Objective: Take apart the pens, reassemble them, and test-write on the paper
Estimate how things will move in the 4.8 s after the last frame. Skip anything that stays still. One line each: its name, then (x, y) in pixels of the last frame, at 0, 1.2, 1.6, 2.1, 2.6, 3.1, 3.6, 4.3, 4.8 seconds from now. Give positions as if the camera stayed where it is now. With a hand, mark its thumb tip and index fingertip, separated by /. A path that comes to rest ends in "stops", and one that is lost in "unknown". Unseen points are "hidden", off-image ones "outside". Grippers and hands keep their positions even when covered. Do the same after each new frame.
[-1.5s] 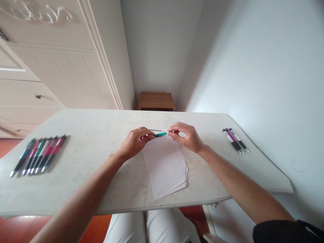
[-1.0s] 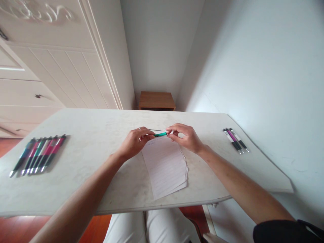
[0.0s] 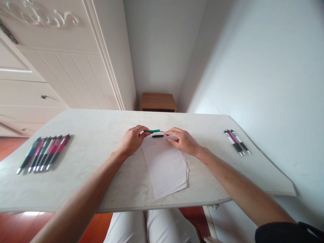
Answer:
green pen barrel: (152, 132) (137, 125) (137, 124) (138, 124) (139, 125) (143, 127) (146, 129) stops
thin ink refill: (161, 132) (155, 131) (156, 125) (158, 125) (159, 125) (159, 126) (158, 127) stops
left hand: (149, 132)/(149, 132) (135, 126)/(139, 125) (135, 125)/(138, 124) (136, 125)/(139, 124) (137, 126)/(140, 125) (141, 128)/(143, 126) (144, 130)/(147, 128) stops
right hand: (167, 140)/(163, 135) (162, 132)/(161, 133) (163, 126)/(162, 128) (168, 126)/(166, 128) (169, 126)/(167, 128) (168, 127)/(166, 128) (166, 128)/(163, 128) (165, 129)/(162, 129) (164, 130)/(161, 125)

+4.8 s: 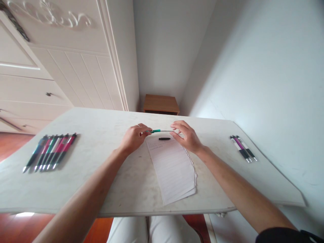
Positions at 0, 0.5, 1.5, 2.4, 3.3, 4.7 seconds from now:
green pen barrel: (152, 131) (148, 127) (145, 127) (150, 130) (154, 130) (156, 128)
thin ink refill: (165, 131) (160, 125) (158, 127) (161, 129) hidden hidden
black pen grip section: (165, 138) (164, 139) (172, 126) (168, 128) (167, 129) (170, 127)
left hand: (150, 132)/(153, 132) (146, 127)/(148, 127) (142, 127)/(145, 127) (147, 130)/(150, 129) (152, 131)/(153, 127) (153, 130)/(156, 126)
right hand: (172, 133)/(170, 128) (168, 140)/(169, 137) (176, 127)/(178, 127) (173, 130)/(174, 129) (172, 131)/(171, 128) (175, 128)/(174, 129)

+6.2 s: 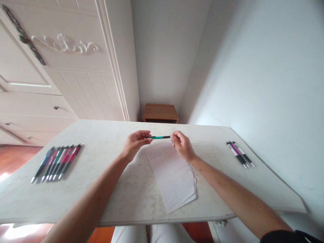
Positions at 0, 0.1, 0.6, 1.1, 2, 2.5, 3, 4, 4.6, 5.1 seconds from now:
left hand: (153, 140)/(150, 133) (154, 140)/(151, 136) (150, 134)/(152, 137) (151, 135)/(152, 135) (151, 132)/(153, 139) (153, 134)/(152, 135) (154, 137)/(152, 132) (153, 135)/(151, 139) (153, 136)/(153, 137) (151, 132)/(153, 138)

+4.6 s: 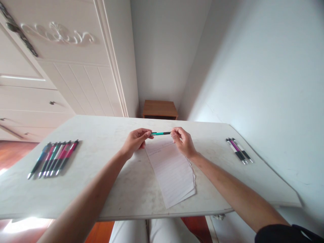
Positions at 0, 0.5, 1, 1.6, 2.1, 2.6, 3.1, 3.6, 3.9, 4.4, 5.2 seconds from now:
right hand: (172, 132)/(172, 135) (172, 133)/(172, 135) (173, 132)/(173, 135) (173, 132)/(172, 134) (173, 132)/(173, 134) (173, 131)/(173, 136) (172, 131)/(174, 140) (172, 129)/(171, 138) (184, 121)/(181, 127) (175, 136)/(172, 136) (173, 138)/(171, 141)

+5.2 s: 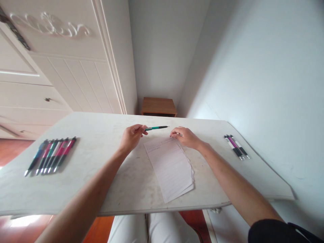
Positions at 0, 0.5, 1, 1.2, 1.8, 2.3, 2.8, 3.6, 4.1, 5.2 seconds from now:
silver pen tip: (173, 136) (175, 136) (172, 128) (172, 128) (171, 129) (171, 129) (171, 130) (173, 128) stops
left hand: (147, 126)/(147, 131) (147, 126)/(147, 131) (147, 126)/(147, 131) (147, 126)/(147, 131) (148, 127)/(148, 131) (150, 130)/(149, 128) (153, 136)/(148, 133) (155, 133)/(154, 134) (152, 130)/(153, 129) (152, 127)/(152, 135)
right hand: (172, 135)/(170, 138) (175, 136)/(173, 139) (173, 128)/(172, 127) (172, 128)/(171, 127) (170, 130)/(170, 128) (170, 130)/(170, 129) (171, 129)/(170, 132) (174, 126)/(173, 130) stops

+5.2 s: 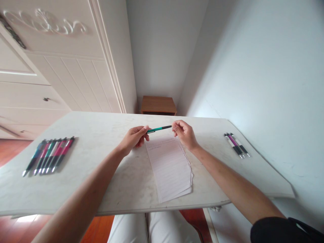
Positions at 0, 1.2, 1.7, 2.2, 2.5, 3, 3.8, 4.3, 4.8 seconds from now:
green pen barrel: (155, 130) (156, 131) (156, 130) (157, 130) (156, 131) (155, 129) (164, 128) (167, 130) (168, 129)
black pen grip section: (167, 127) (168, 128) (167, 127) (168, 128) (168, 128) (165, 130) (170, 145) (168, 143) (167, 141)
silver pen tip: (173, 126) (173, 126) (173, 127) (174, 127) (173, 128) (170, 131) (172, 152) (168, 150) (166, 148)
left hand: (151, 126)/(151, 134) (151, 128)/(150, 128) (152, 130)/(152, 133) (154, 135)/(153, 132) (153, 135)/(153, 133) (151, 128)/(150, 126) (157, 130)/(157, 132) (157, 136)/(152, 143) (157, 137)/(151, 143)
right hand: (173, 124)/(173, 128) (174, 124)/(173, 128) (173, 124)/(173, 129) (173, 123)/(174, 130) (173, 124)/(174, 131) (169, 129)/(168, 134) (164, 134)/(164, 137) (167, 132)/(165, 122) (168, 131)/(168, 120)

